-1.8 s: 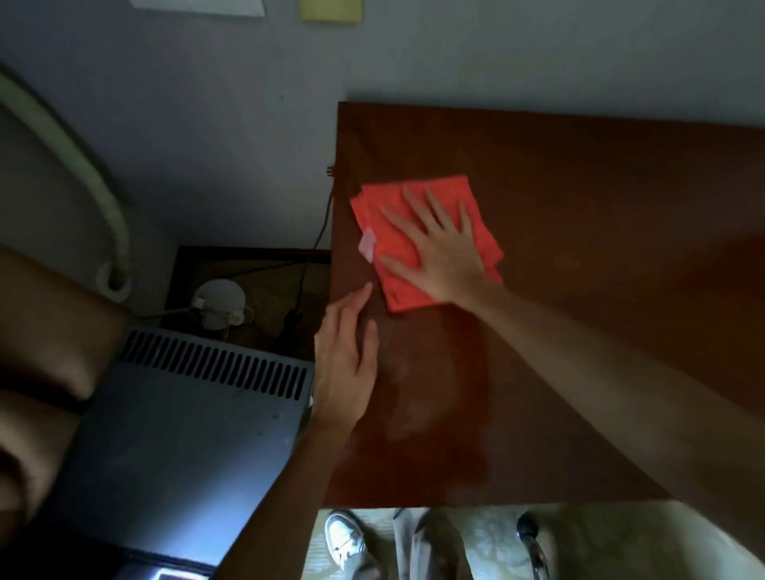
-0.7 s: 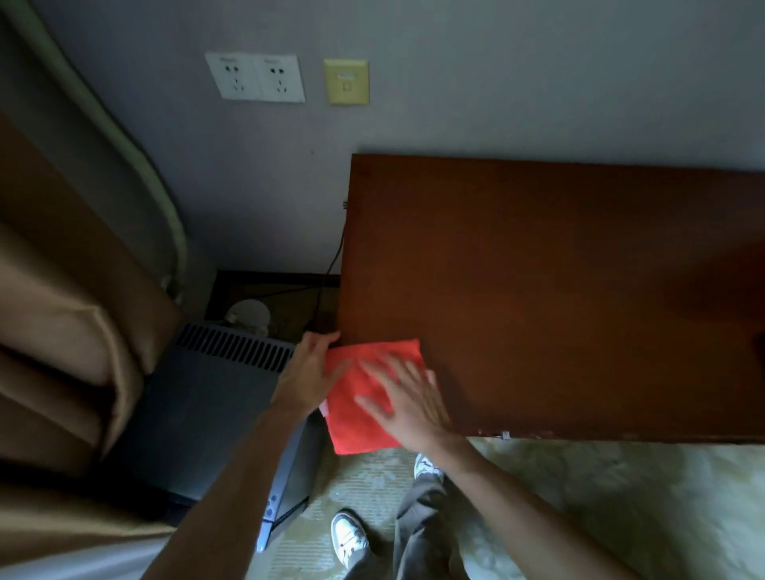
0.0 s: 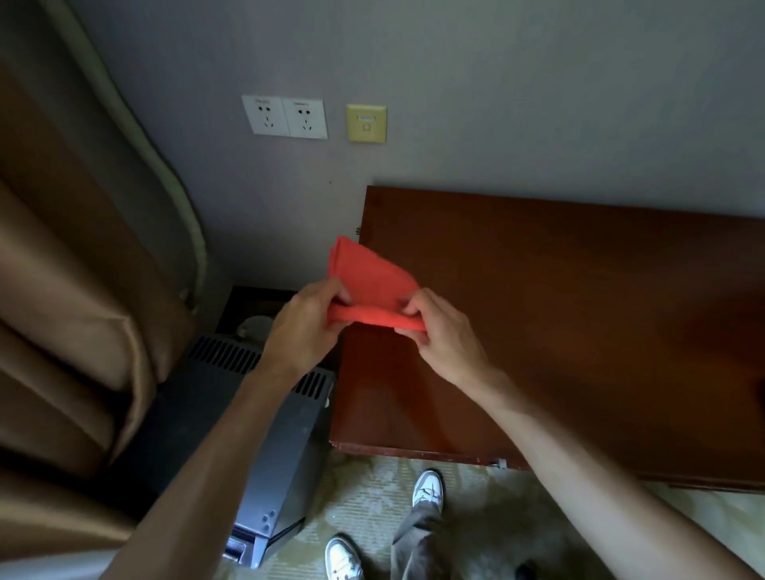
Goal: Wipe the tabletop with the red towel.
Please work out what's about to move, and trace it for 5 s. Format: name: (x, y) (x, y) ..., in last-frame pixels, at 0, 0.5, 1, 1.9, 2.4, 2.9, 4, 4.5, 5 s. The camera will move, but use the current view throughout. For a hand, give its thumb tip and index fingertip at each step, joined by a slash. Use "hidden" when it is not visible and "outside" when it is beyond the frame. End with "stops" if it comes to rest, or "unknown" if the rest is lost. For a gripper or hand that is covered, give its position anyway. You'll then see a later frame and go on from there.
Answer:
red folded towel: (374, 287) (383, 373) (389, 362) (413, 238) (515, 396) (470, 229) (594, 392) (521, 225) (601, 326)
left hand: (347, 323)/(346, 310) (324, 377)/(332, 371) (347, 338)/(348, 323) (390, 333)/(380, 310) (406, 339)/(396, 313) (402, 336)/(395, 309) (484, 335)/(473, 314) (486, 334)/(482, 308) (490, 333)/(482, 309)
right hand: (399, 329)/(406, 318) (350, 363)/(365, 335) (347, 362)/(355, 326) (381, 245)/(390, 216) (472, 402)/(480, 354) (439, 230)/(451, 206) (554, 400)/(556, 350) (496, 232)/(492, 206) (570, 337)/(568, 297)

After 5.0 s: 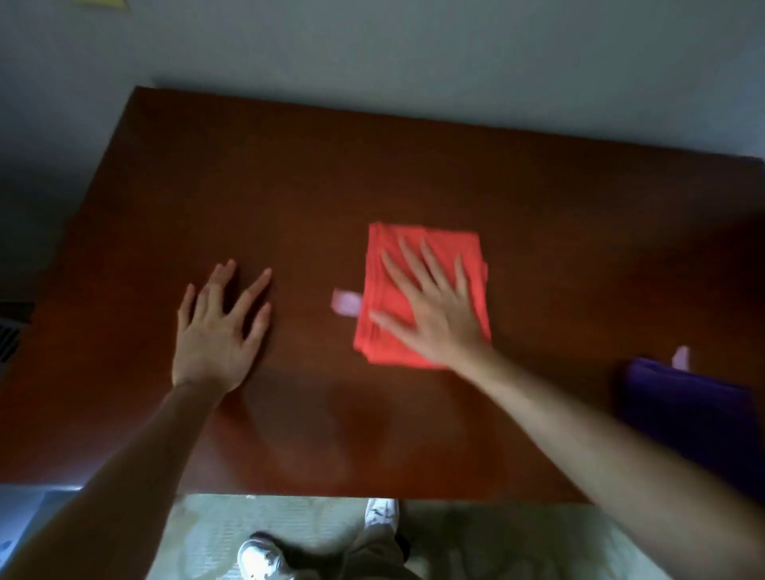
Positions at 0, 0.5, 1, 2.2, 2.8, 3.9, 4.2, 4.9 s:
red folded towel: (423, 295) (483, 343) (439, 150) (553, 193) (628, 258) (679, 184) outside outside
left hand: (262, 307)/(262, 271) (265, 307)/(262, 270) (265, 309)/(263, 272) (452, 252)/(453, 224) (453, 251)/(451, 224) (465, 251)/(451, 223) (499, 256)/(469, 232) (677, 285)/(666, 254)
right hand: (375, 311)/(388, 253) (430, 354)/(446, 292) (394, 147)/(415, 115) (513, 193)/(525, 158) (582, 260)/(602, 218) (646, 181)/(652, 148) (723, 306)/(738, 267) (734, 223)/(739, 190)

